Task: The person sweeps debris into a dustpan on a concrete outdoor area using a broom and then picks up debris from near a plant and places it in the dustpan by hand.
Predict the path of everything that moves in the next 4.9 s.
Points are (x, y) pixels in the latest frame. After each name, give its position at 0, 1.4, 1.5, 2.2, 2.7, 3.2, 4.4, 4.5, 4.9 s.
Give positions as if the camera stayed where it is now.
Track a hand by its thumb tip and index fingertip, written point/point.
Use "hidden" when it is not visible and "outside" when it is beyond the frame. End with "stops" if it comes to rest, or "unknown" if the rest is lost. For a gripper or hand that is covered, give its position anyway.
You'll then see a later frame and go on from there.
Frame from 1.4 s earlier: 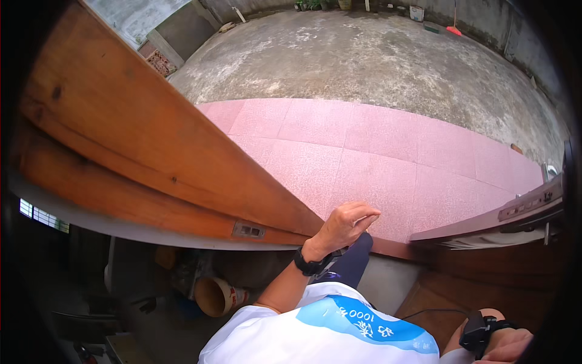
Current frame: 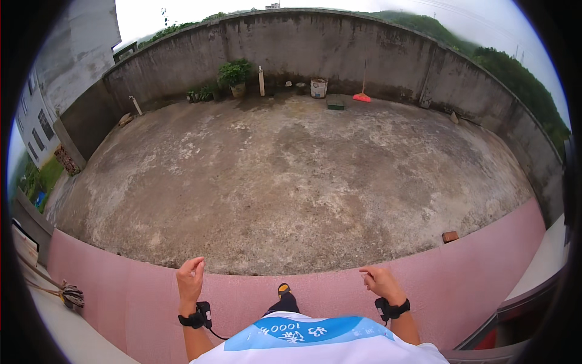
green long-handled dustpan: (336, 103) (336, 103) (336, 103) (336, 103) (336, 103) (336, 103) (337, 94) (339, 90) (342, 82)
left hand: (201, 263)/(201, 259) (329, 88)/(329, 88) (335, 83)/(335, 83) (334, 73)/(334, 73) (339, 64)/(339, 65) (339, 68)/(337, 67) (338, 75)/(338, 76) (338, 70)/(338, 71) (342, 63)/(342, 64)
right hand: (365, 275)/(362, 271) (390, 151)/(389, 153) (391, 149)/(391, 150) (390, 102)/(389, 103) (387, 97)/(386, 98) (383, 79)/(382, 79) (368, 65)/(367, 64) (366, 62)/(366, 62) (375, 62)/(375, 61)

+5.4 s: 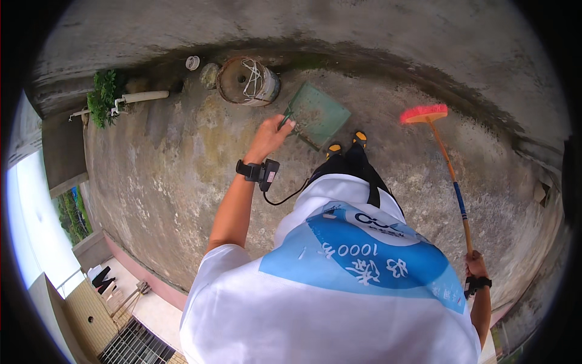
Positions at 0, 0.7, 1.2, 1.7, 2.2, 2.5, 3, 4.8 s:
orange broom with pink bristles: (451, 169) (427, 186) (491, 208) (512, 204) (515, 193) (501, 195) (518, 181) (510, 185)
green long-handled dustpan: (316, 116) (376, 115) (446, 133) (478, 145) (478, 142) (470, 141) (465, 136) (440, 125)
left hand: (292, 124)/(286, 127) (403, 101)/(389, 98) (492, 126)/(481, 123) (518, 146)/(511, 144) (514, 151)/(507, 149) (508, 143)/(502, 143) (501, 140)/(494, 141) (475, 121)/(468, 124)
right hand: (466, 256)/(467, 258) (385, 275)/(382, 275) (460, 263)/(459, 264) (498, 239)/(498, 238) (505, 224)/(504, 225) (497, 257)/(497, 257) (511, 228)/(511, 229) (501, 242)/(500, 244)

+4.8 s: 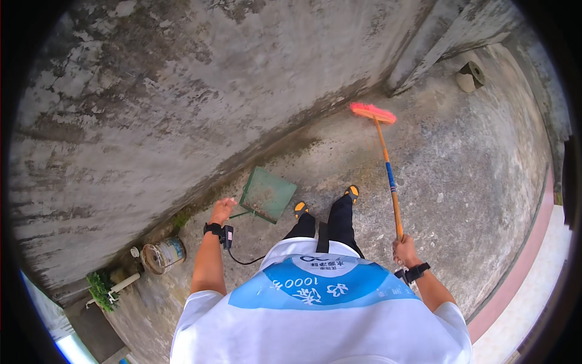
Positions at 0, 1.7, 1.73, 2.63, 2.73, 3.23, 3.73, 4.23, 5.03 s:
orange broom with pink bristles: (386, 155) (338, 189) (338, 189) (362, 178) (359, 184) (375, 193) (345, 190) (310, 193) (286, 220)
green long-handled dustpan: (266, 195) (266, 200) (265, 201) (272, 211) (273, 212) (269, 211) (260, 205) (250, 202) (248, 200)
left hand: (233, 198)/(235, 205) (236, 204)/(239, 210) (237, 204)/(240, 210) (234, 218)/(236, 223) (237, 216)/(239, 221) (239, 213)/(240, 218) (237, 205)/(239, 208) (238, 197)/(238, 198) (243, 186)/(242, 186)
right hand: (396, 244)/(396, 248) (380, 283)/(381, 284) (381, 285)/(382, 285) (398, 266)/(401, 268) (395, 284)/(397, 286) (383, 282)/(387, 285) (363, 275)/(367, 275) (338, 292)/(339, 292) (331, 316)/(334, 318)

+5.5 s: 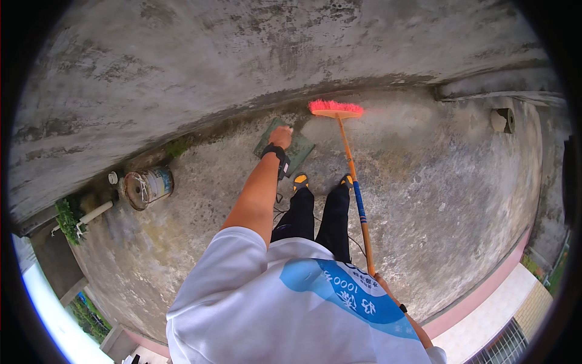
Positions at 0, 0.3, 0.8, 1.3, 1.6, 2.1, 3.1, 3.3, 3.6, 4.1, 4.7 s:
orange broom with pink bristles: (352, 168) (327, 201) (357, 161) (325, 212) (369, 185) (386, 179) (460, 151) (450, 144) (405, 174) (465, 144) (456, 134)
green long-handled dustpan: (291, 148) (289, 152) (288, 150) (278, 149) (271, 157) (272, 156) (293, 153) (296, 157) (296, 155) (300, 141) (302, 149)
left hand: (291, 130)/(288, 129) (293, 134)/(289, 131) (289, 133)/(286, 135) (277, 147)/(275, 149) (243, 203)/(240, 204) (227, 230)/(225, 229) (250, 168)/(245, 176) (238, 169)/(232, 177) (240, 159)/(233, 170) (235, 154)/(227, 164) (239, 155)/(229, 165)
right hand: (367, 282)/(372, 282) (365, 295)/(370, 295) (369, 275)/(373, 275) (374, 292)/(377, 293) (393, 289)/(394, 290) (410, 265)/(414, 266) (440, 210)/(440, 213) (428, 210)/(426, 213) (408, 279)/(408, 280) (440, 204)/(440, 207) (429, 185)/(429, 185)

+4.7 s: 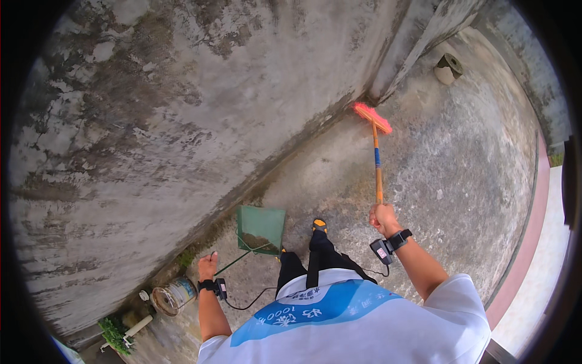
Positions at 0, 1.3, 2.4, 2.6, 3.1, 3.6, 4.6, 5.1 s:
orange broom with pink bristles: (376, 142) (345, 182) (322, 200) (328, 206) (280, 243) (397, 204) (403, 80) (395, 64)
green long-handled dustpan: (260, 230) (242, 235) (245, 239) (249, 237) (253, 235) stops
left hand: (214, 254)/(212, 263) (207, 262)/(205, 269) (221, 253)/(222, 255) (224, 249)/(224, 249) (250, 305)/(242, 273) (388, 284)/(387, 275) (399, 39)/(399, 44) (375, 11)/(379, 15)
right hand: (374, 206)/(373, 206) (359, 269)/(356, 271) (356, 285)/(356, 286) (345, 274)/(347, 274) (267, 248)/(264, 259) (344, 196)/(340, 203) (365, 102)/(365, 104) (368, 91)/(369, 91)

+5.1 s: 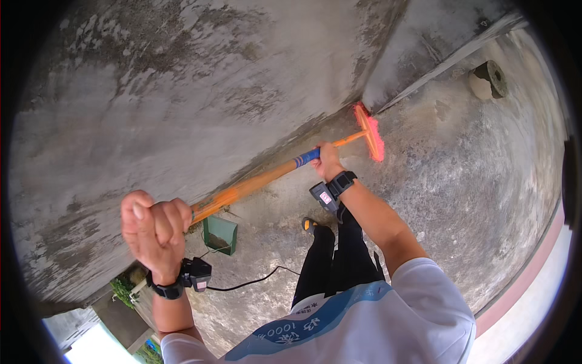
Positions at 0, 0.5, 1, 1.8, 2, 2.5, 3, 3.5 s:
orange broom with pink bristles: (331, 147) (266, 213) (258, 240) (289, 229) (301, 221) (248, 269) (222, 270) (295, 213)
left hand: (141, 211)/(156, 206) (130, 335)/(133, 328) (176, 347)/(178, 341) (215, 341)/(216, 337) (236, 320)/(237, 315) outside outside (224, 304)/(226, 299)
right hand: (315, 142)/(315, 145) (261, 220)/(263, 223) (266, 234)/(270, 236) (301, 226)/(304, 227) (314, 209)/(315, 211) (265, 267)/(267, 267) (240, 262)/(243, 263) (315, 197)/(316, 198)

